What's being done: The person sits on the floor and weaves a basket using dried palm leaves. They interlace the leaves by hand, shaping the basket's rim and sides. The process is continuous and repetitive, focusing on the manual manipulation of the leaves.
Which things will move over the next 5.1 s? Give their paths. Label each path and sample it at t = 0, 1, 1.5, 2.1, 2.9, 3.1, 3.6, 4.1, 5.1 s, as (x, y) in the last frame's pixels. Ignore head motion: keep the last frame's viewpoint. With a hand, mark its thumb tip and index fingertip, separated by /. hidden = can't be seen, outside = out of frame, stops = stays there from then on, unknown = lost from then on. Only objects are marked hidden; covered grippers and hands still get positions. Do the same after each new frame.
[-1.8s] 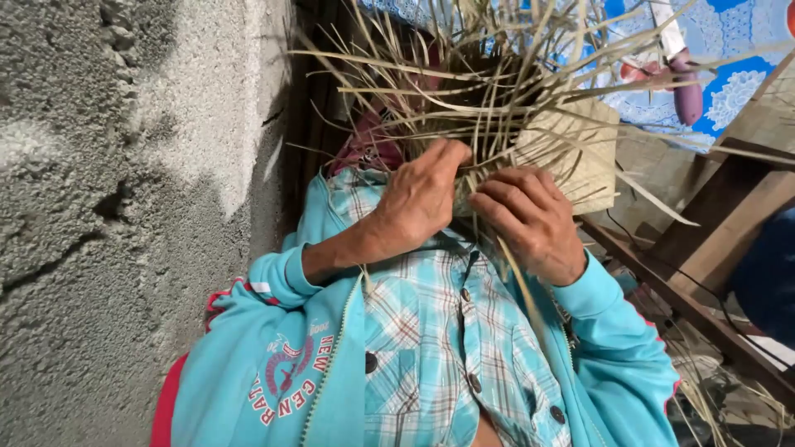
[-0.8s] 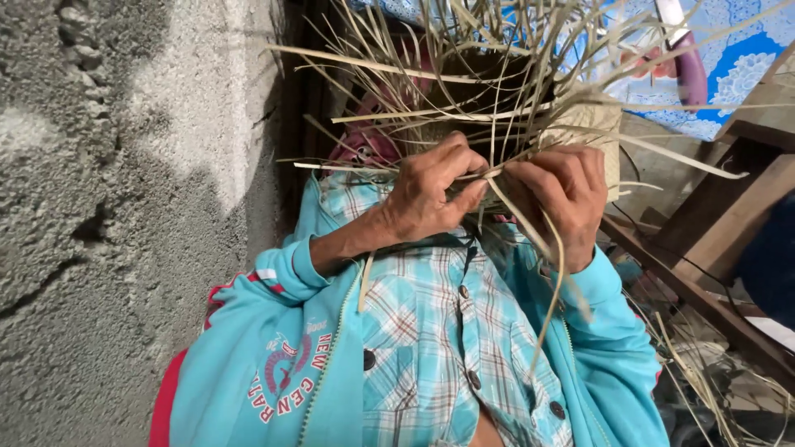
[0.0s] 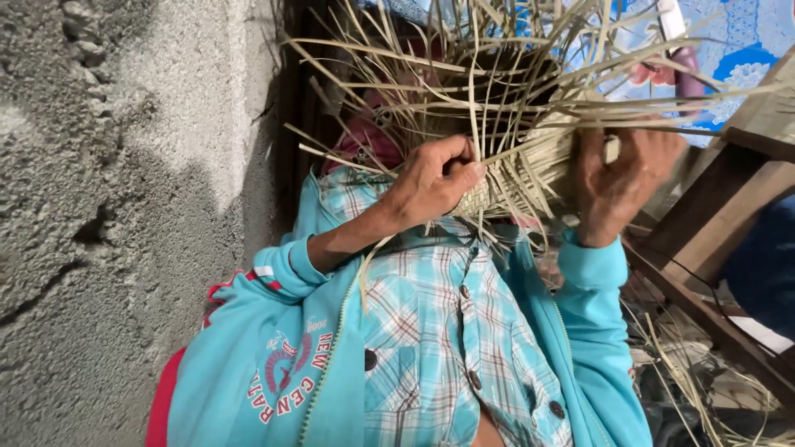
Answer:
partly woven palm-leaf basket: (503, 130) (512, 137) (515, 137) (520, 135) (540, 149) (532, 149) (525, 140) stops
left hand: (483, 169)/(463, 178) (479, 173)/(474, 179) (492, 178)/(483, 183) (497, 176)/(496, 183) (512, 198)/(508, 193) (502, 185)/(499, 187) (495, 169)/(500, 178) (502, 174)/(496, 180) (506, 165)/(494, 180)
right hand: (595, 121)/(607, 122) (491, 172)/(489, 170) (508, 201)/(501, 204) (510, 208)/(508, 198) (535, 198)/(533, 214) (616, 207)/(558, 207) (503, 201)/(510, 183) (512, 202)/(524, 191) (512, 176)/(514, 153)

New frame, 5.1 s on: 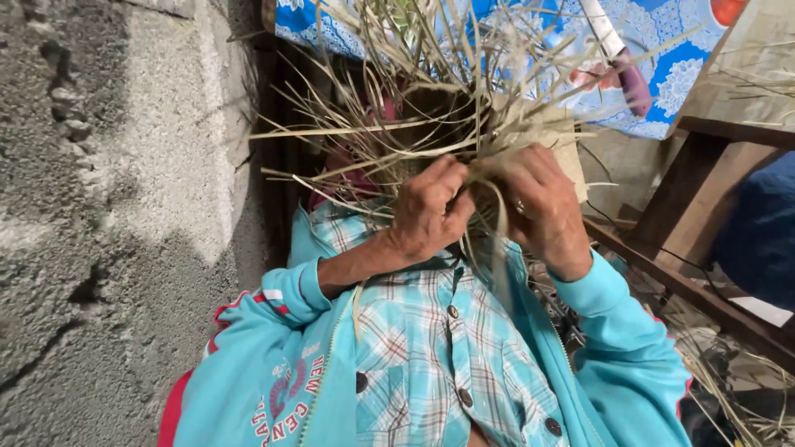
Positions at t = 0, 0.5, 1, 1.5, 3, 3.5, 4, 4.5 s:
partly woven palm-leaf basket: (487, 155) (491, 157) (492, 153) (487, 164) (494, 165) (492, 180) (481, 182) (471, 184)
left hand: (471, 181)/(462, 196) (482, 182)/(468, 200) (482, 180)/(468, 202) (484, 192)/(481, 193) (497, 154)/(485, 163) (505, 178)/(484, 195) (489, 162)/(484, 181) (444, 203)/(439, 192)
right hand: (476, 190)/(473, 169) (493, 198)/(501, 193) (525, 200)/(506, 192) (501, 218)/(500, 223) (630, 314)/(611, 334) (500, 219)/(502, 210) (476, 228)/(478, 213) (454, 208)/(452, 209)

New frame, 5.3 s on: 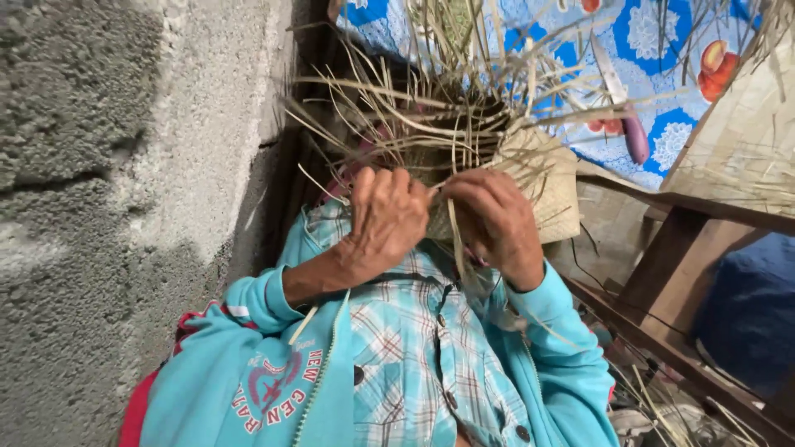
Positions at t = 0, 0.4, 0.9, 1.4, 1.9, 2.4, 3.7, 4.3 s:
left hand: (430, 192)/(410, 202) (453, 185)/(458, 183) (467, 212)/(459, 208) (472, 195)/(462, 202) (476, 187)/(463, 203) (470, 180)/(454, 200) (480, 183)/(475, 202) (488, 208)/(481, 214)
right hand: (454, 203)/(441, 188) (460, 213)/(456, 200) (473, 176)/(475, 171) (497, 185)/(495, 186) (511, 175)/(513, 187) (547, 152)/(563, 170) (484, 215)/(493, 210) (506, 213)/(505, 221)

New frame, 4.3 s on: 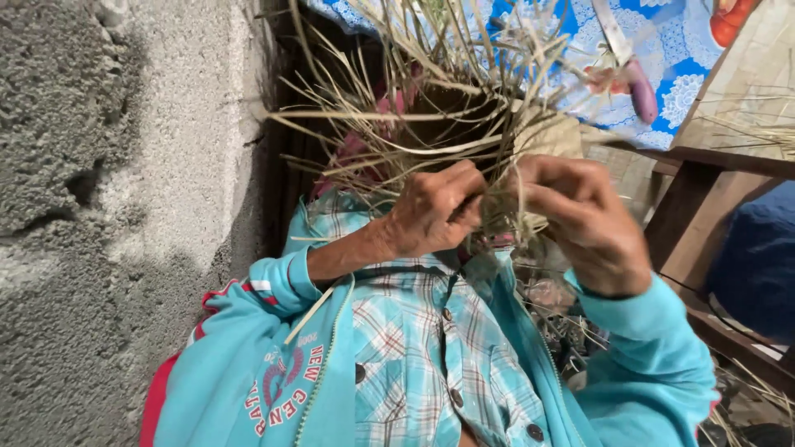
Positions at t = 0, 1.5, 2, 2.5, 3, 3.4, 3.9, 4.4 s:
partly woven palm-leaf basket: (494, 151) (500, 150) (501, 152) (497, 147) (507, 151) (509, 149) (541, 174) (528, 175)
left hand: (485, 196)/(478, 202) (483, 186)/(482, 200) (484, 191)/(477, 201) (475, 175)/(476, 190) (491, 182)/(480, 198) (497, 206)/(477, 211) (551, 189)/(563, 189) (491, 180)/(491, 174)
right hand: (503, 207)/(502, 216) (496, 209)/(502, 212) (559, 189)/(525, 196) (491, 188)/(493, 176) (502, 204)/(502, 201) (558, 191)/(551, 212) (574, 196)/(604, 182) (526, 180)/(541, 179)

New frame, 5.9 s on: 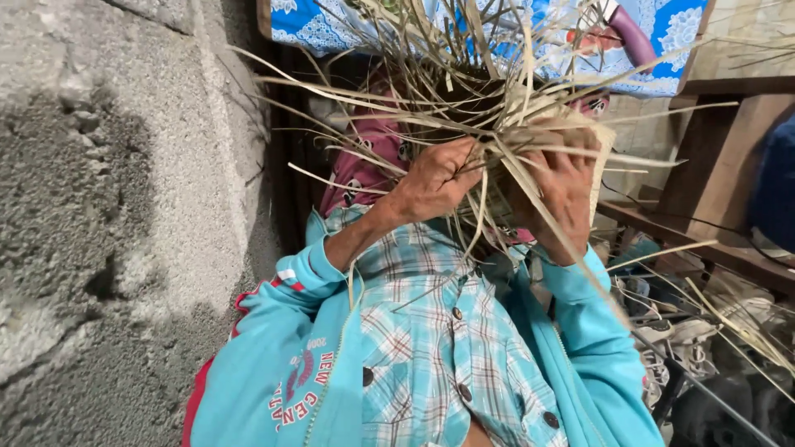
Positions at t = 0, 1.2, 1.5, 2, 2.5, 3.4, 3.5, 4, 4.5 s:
left hand: (487, 160)/(455, 183) (483, 158)/(471, 178) (477, 158)/(480, 170) (492, 160)/(472, 187) (502, 153)/(497, 152) (469, 151)/(489, 143) (477, 148)/(488, 145) (459, 156)/(453, 160) (462, 197)/(467, 189)
right hand: (517, 178)/(520, 152) (506, 158)/(510, 143) (504, 155)/(502, 146) (517, 226)/(519, 224) (518, 175)/(515, 165) (514, 231)/(513, 224) (528, 236)/(525, 219) (479, 164)/(469, 156) (466, 161)/(466, 158)

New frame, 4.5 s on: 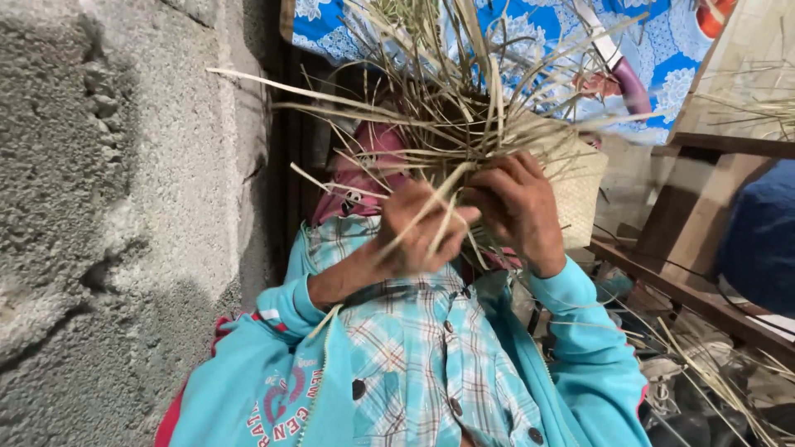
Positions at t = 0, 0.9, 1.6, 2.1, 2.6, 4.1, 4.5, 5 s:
partly woven palm-leaf basket: (507, 164) (498, 167) (504, 167) (508, 169) (506, 168) (505, 175) (504, 173) (486, 176)
left hand: (463, 222)/(468, 215) (448, 198)/(449, 193) (463, 206)/(464, 205) (478, 211)/(471, 207) (476, 201)/(469, 208) (469, 195)/(463, 204) (461, 193)/(458, 206) (471, 204)/(461, 218)
right hand: (471, 188)/(470, 185) (466, 198)/(462, 184) (466, 204)/(460, 200) (491, 196)/(495, 198) (505, 203)/(507, 208) (493, 273)/(494, 275) (478, 218)/(488, 211) (473, 215)/(468, 206)

